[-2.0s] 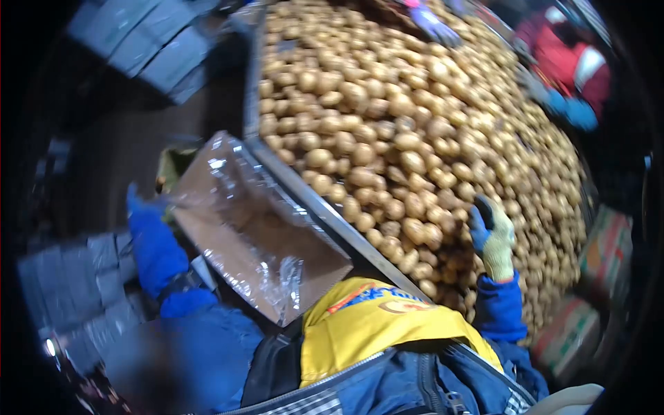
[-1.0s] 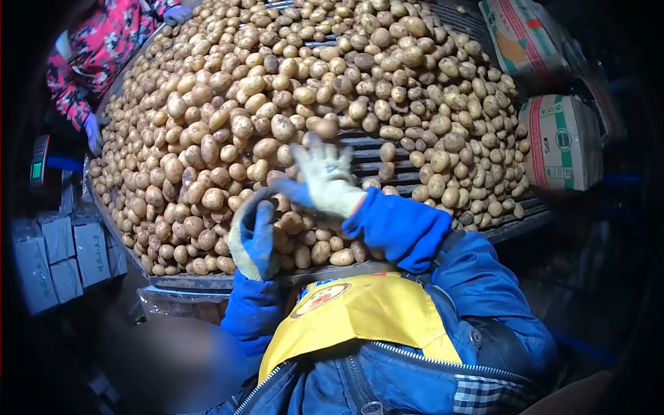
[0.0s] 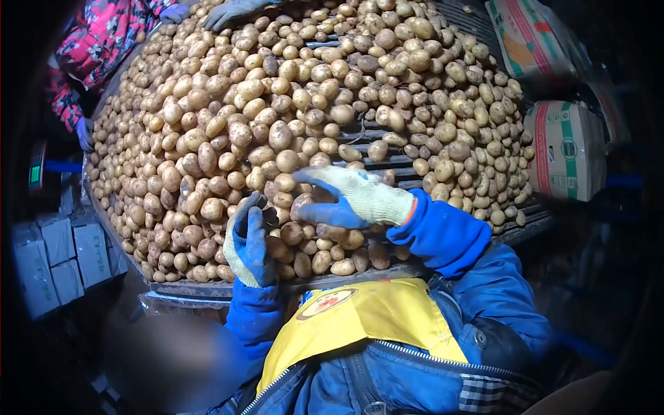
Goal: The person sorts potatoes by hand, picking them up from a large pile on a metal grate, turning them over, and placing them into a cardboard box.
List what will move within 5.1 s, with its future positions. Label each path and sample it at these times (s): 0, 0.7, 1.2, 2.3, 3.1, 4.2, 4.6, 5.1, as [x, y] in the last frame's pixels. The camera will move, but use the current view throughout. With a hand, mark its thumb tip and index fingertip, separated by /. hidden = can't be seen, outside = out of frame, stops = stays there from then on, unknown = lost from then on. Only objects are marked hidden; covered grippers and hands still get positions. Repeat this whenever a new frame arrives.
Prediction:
left hand: [252, 213]/[253, 197] [264, 207]/[265, 192] [275, 220]/[259, 195] [226, 192]/[227, 148] [176, 120]/[167, 96] [255, 246]/[232, 212] [239, 211]/[218, 187] [223, 216]/[203, 198]
right hand: [308, 206]/[301, 171] [301, 161]/[299, 127] [337, 233]/[322, 197] [249, 164]/[220, 127] [257, 102]/[251, 64] [256, 190]/[237, 190] [212, 126]/[205, 100] [227, 72]/[228, 67]

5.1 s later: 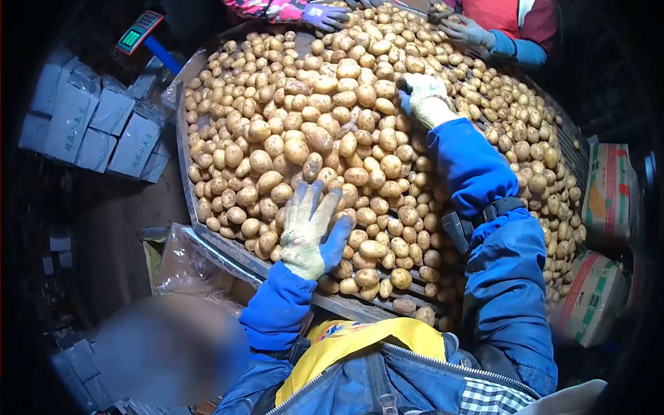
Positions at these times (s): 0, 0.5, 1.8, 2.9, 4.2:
left hand: [346, 222]/[338, 194] [358, 250]/[357, 229] [289, 281]/[267, 261] [307, 195]/[307, 180] [296, 257]/[296, 232]
right hand: [399, 94]/[399, 90] [389, 91]/[374, 79] [393, 299]/[372, 287] [407, 283]/[397, 262] [348, 229]/[353, 219]

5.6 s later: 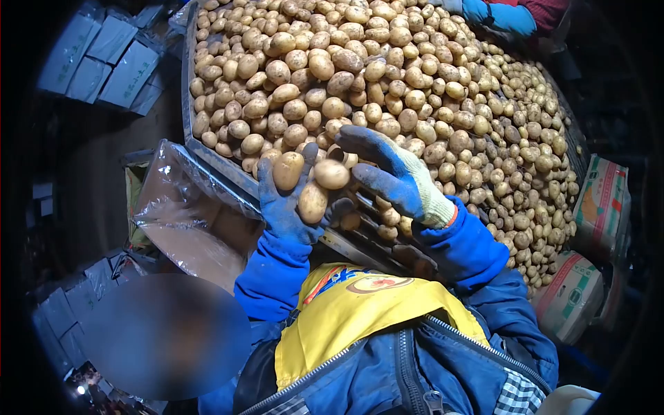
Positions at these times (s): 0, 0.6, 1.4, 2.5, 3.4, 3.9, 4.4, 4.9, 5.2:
oval golden potato: [287, 170] [210, 225] hidden hidden hidden hidden hidden hidden hidden
oval tan potato: [312, 202] [227, 239] hidden hidden hidden hidden hidden hidden hidden
pale round potato: [331, 174] [223, 224] hidden hidden hidden hidden hidden hidden hidden
round brown potato: hidden hidden hidden [403, 222] [395, 217] [379, 212] [403, 231] [357, 225] [207, 232]
oval tan potato: hidden hidden hidden hidden hidden [466, 247] [467, 241] [383, 214] [222, 212]
left hand: [258, 165]/[312, 146] [199, 228]/[207, 215] [416, 244]/[447, 227] [410, 191]/[420, 203] [404, 176]/[412, 199] [389, 171]/[401, 190] [411, 194]/[428, 209] [351, 177]/[397, 177] [187, 204]/[215, 182]
right hand: [357, 168]/[351, 130] [431, 177]/[433, 152] [465, 266]/[480, 250] [460, 240]/[480, 220] [485, 292]/[490, 292] [459, 273]/[467, 258] [456, 247]/[468, 231] [446, 216]/[466, 192] [407, 240]/[425, 204]

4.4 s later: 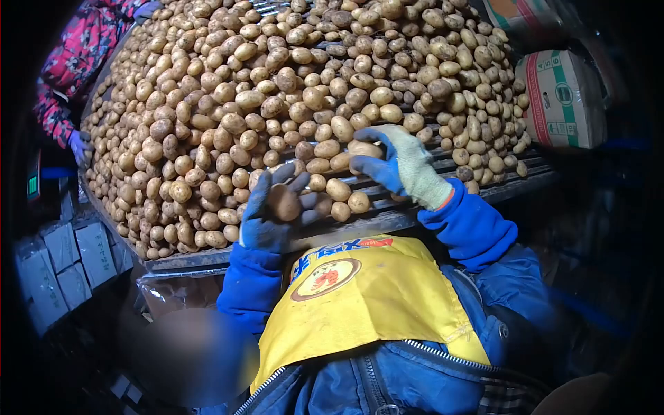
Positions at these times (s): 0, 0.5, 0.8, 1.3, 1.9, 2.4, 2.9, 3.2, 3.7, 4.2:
round brown potato: [284, 203] [241, 235] [198, 312] hidden hidden hidden hidden hidden hidden hidden
oval tan potato: [364, 151] [251, 209] [194, 292] hidden hidden hidden hidden hidden hidden hidden
left hand: [258, 173]/[293, 165] [207, 209]/[235, 174] [172, 305]/[175, 278] [178, 297]/[180, 291] [351, 201]/[359, 162] [231, 184]/[235, 155] [262, 155]/[256, 129] [333, 174]/[330, 134] [290, 175]/[304, 144] [292, 169]/[285, 147]
right hand: [353, 168]/[357, 142] [330, 148]/[332, 110] [307, 202]/[295, 160] [297, 111]/[308, 83] [370, 148]/[373, 118] [317, 135]/[320, 101] [376, 109]/[399, 75] [349, 175]/[342, 126] [369, 171]/[375, 142] [372, 115]/[373, 100]

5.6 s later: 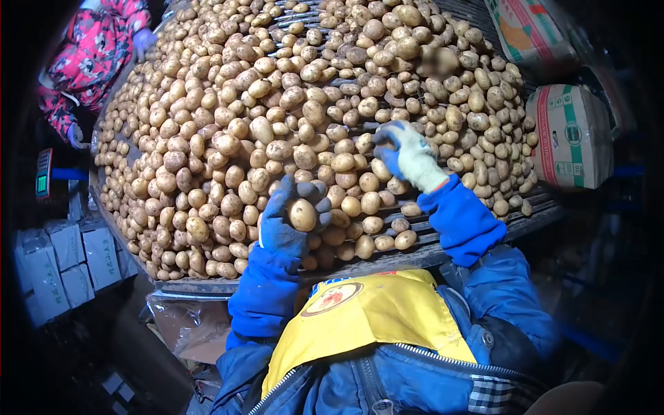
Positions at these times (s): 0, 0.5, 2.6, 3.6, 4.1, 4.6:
oval golden potato: [302, 215] [298, 221] [287, 225] [303, 219] [207, 325] hidden
pale oval potato: hidden [310, 185] [308, 205] [322, 203] [201, 304] hidden
round tan potato: hidden hidden [424, 137] [299, 176] [182, 313] hidden
left hand: [279, 180]/[305, 184] [287, 190]/[307, 167] [300, 215]/[299, 187] [275, 173]/[319, 168] [170, 315]/[178, 297] [194, 284]/[176, 262]
right hand: [379, 154]/[379, 141] [371, 86]/[379, 61] [423, 120]/[407, 112] [298, 191]/[299, 171] [369, 131]/[359, 129] [337, 133]/[332, 127]

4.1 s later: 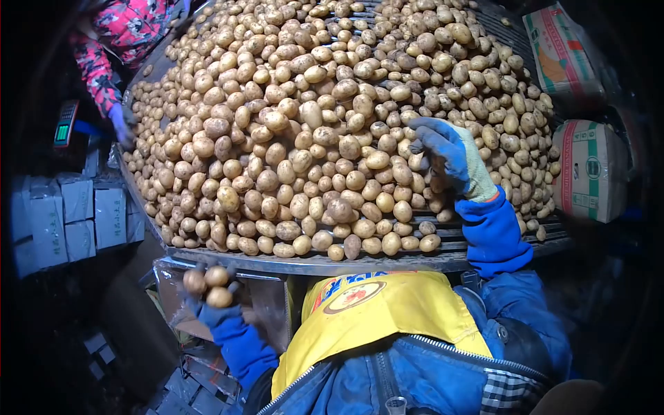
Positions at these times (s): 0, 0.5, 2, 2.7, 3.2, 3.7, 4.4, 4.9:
dark reddish-brown potato: hidden hidden [327, 194] [318, 194] [308, 199] [322, 185] [327, 182] [334, 182]
small yellow potato: hidden hidden hidden hidden hidden [397, 160] [321, 207] [326, 204]
left hand: [181, 282]/[194, 264] [217, 253]/[201, 227] [314, 166]/[337, 169] [305, 168]/[327, 172] [292, 174]/[313, 176] [295, 178]/[318, 166] [306, 176]/[331, 168] [313, 170]/[341, 166]
right hand: [422, 131]/[411, 128] [392, 128]/[385, 122] [377, 198]/[376, 148] [391, 173]/[390, 146] [417, 178]/[423, 171] [396, 167]/[403, 155] [424, 152]/[431, 134] [448, 126]/[455, 112]

